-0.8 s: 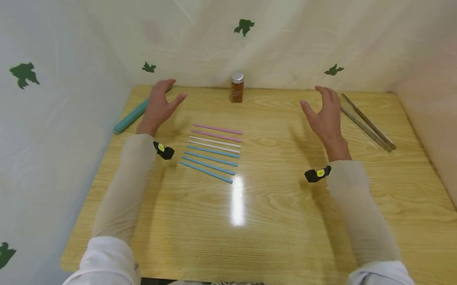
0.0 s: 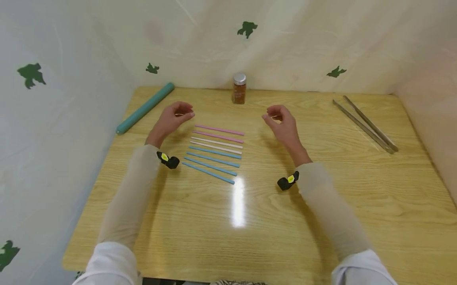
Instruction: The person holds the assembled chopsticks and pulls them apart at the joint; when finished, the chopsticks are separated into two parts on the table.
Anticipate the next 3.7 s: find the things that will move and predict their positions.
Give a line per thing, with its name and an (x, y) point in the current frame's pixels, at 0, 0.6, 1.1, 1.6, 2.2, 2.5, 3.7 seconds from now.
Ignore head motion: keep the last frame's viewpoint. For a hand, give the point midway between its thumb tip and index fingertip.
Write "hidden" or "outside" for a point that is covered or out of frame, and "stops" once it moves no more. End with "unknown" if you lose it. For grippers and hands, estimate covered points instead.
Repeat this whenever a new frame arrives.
pink chopstick tip half: (207, 127) (207, 127) (207, 127) (208, 128) (207, 128) (211, 124) (223, 122)
pink chopstick handle half: (232, 132) (232, 132) (232, 132) (232, 132) (232, 131) (237, 127) (247, 124)
left hand: (193, 111) (201, 121) (202, 124) (203, 127) (203, 126) (205, 123) (226, 122)
right hand: (266, 113) (249, 124) (243, 130) (241, 134) (242, 132) (246, 127) (244, 124)

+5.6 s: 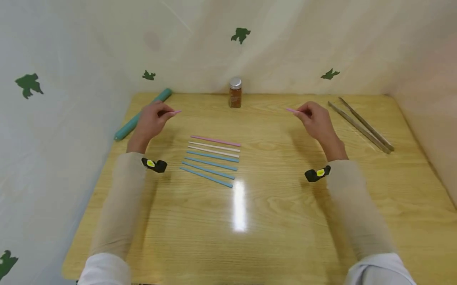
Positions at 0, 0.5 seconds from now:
pink chopstick tip half: (170, 113) (196, 112)
left hand: (178, 112) (203, 112)

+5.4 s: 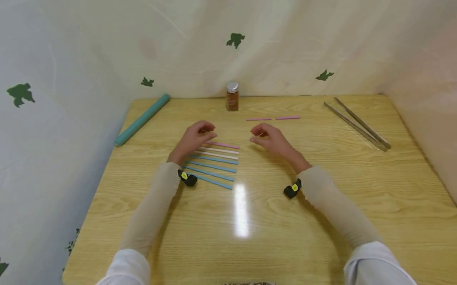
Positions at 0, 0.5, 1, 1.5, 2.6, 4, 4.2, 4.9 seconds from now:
pink chopstick tip half: (208, 143) (208, 143) (208, 143) (203, 142) (220, 134) (227, 132) (225, 130) (214, 124)
pink chopstick handle half: (227, 146) (227, 146) (227, 146) (228, 146) (246, 133) (251, 133) (254, 129) (290, 121)
left hand: (215, 131) (200, 135) (201, 140) (202, 141) (221, 133) (233, 133) (227, 129) (219, 123)
right hand: (252, 135) (242, 140) (237, 145) (236, 147) (251, 133) (245, 135) (253, 130) (286, 121)

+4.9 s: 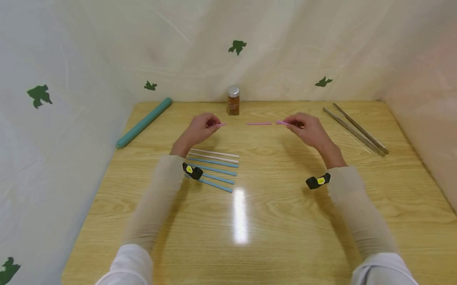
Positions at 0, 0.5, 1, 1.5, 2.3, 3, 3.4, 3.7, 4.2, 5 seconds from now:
pink chopstick tip half: (216, 126) (238, 129) (253, 129) (261, 129) stops
pink chopstick handle half: (290, 124) (301, 128) (297, 129) (292, 129) stops
left hand: (220, 125) (242, 128) (255, 129) (263, 130) (265, 129) (259, 125) (239, 129) (221, 131) (202, 139) (202, 149)
right hand: (286, 125) (299, 127) (293, 129) (288, 129) (287, 128) (288, 121) (274, 124) (256, 134) (239, 148) (233, 154)

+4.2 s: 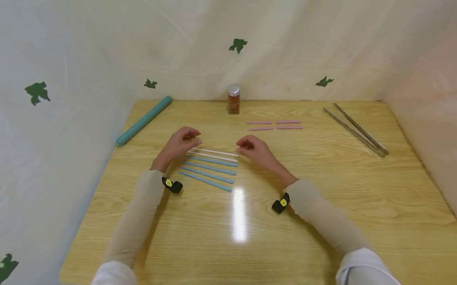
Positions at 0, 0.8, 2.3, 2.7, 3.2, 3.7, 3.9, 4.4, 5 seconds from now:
white chopstick tip half: (201, 150) (202, 150) (221, 140) (223, 140) stops
white chopstick handle half: (226, 154) (225, 154) (246, 140) (247, 142) (247, 140) stops
left hand: (201, 138) (202, 148) (222, 140) (230, 141) stops
right hand: (238, 147) (233, 154) (247, 140) (240, 142) (242, 142) (243, 142) (243, 141) (245, 140) (247, 139)

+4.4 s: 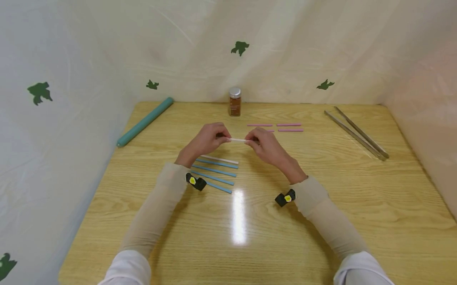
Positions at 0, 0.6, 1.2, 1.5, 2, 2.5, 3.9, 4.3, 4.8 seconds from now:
white chopstick tip half: (226, 139) (227, 139) (228, 137) (228, 137) (229, 136) (231, 137) (172, 122) (193, 126) (228, 130)
white chopstick handle half: (250, 141) (251, 141) (252, 140) (253, 138) (254, 139) (254, 139) (313, 128) (316, 126) (313, 131)
left hand: (231, 139) (232, 139) (232, 138) (232, 137) (233, 137) (240, 139) (180, 123) (199, 126) (230, 130)
right hand: (246, 142) (248, 141) (250, 139) (250, 139) (252, 138) (249, 140) (312, 128) (316, 126) (313, 132)

